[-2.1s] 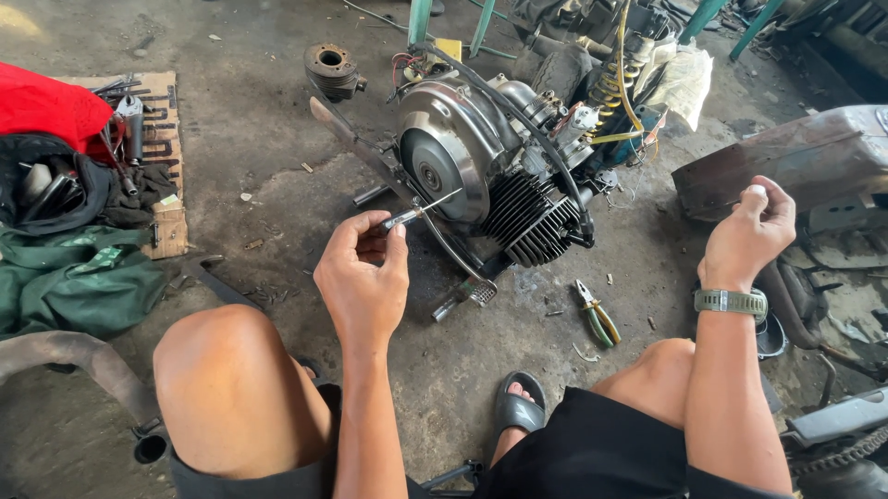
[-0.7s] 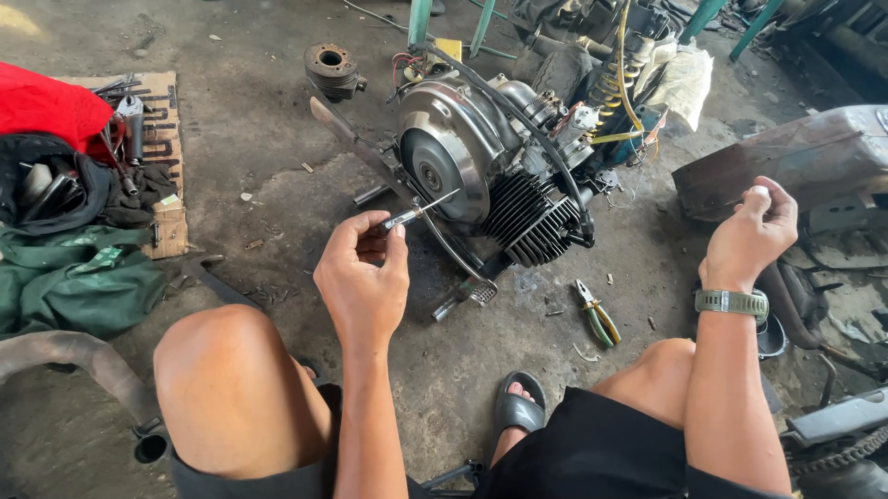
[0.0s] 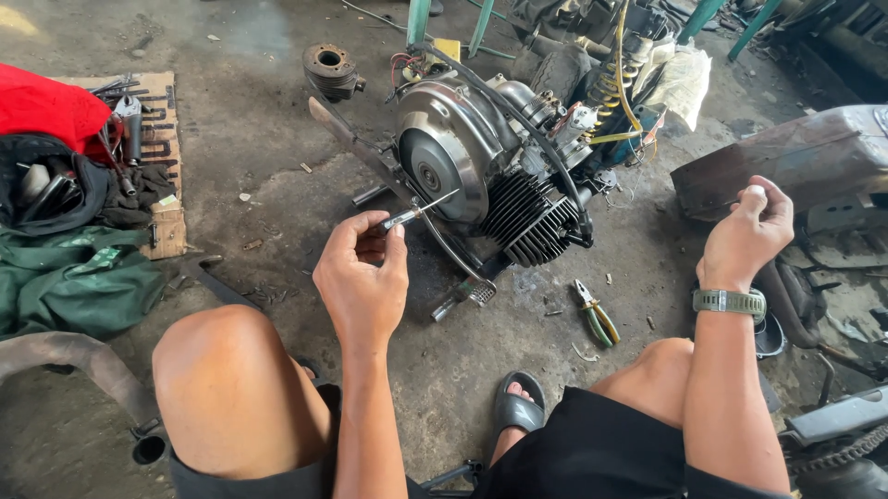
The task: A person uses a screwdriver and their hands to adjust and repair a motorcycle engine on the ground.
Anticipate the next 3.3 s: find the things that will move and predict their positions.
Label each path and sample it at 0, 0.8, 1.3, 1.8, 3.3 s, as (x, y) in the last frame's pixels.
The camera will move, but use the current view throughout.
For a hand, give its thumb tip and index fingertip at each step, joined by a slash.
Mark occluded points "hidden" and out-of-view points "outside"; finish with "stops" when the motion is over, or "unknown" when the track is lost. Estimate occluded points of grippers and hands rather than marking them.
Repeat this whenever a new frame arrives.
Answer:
small screwdriver: (416, 212) (411, 210) (403, 207) (393, 204) (383, 221)
left hand: (394, 229)/(386, 219) (389, 229)/(381, 218) (381, 227)/(375, 215) (371, 226)/(363, 215) (368, 236)/(361, 223)
right hand: (757, 197)/(749, 181) (583, 95)/(579, 78) (556, 127)/(570, 115) (554, 127)/(572, 109) (550, 132)/(560, 131)

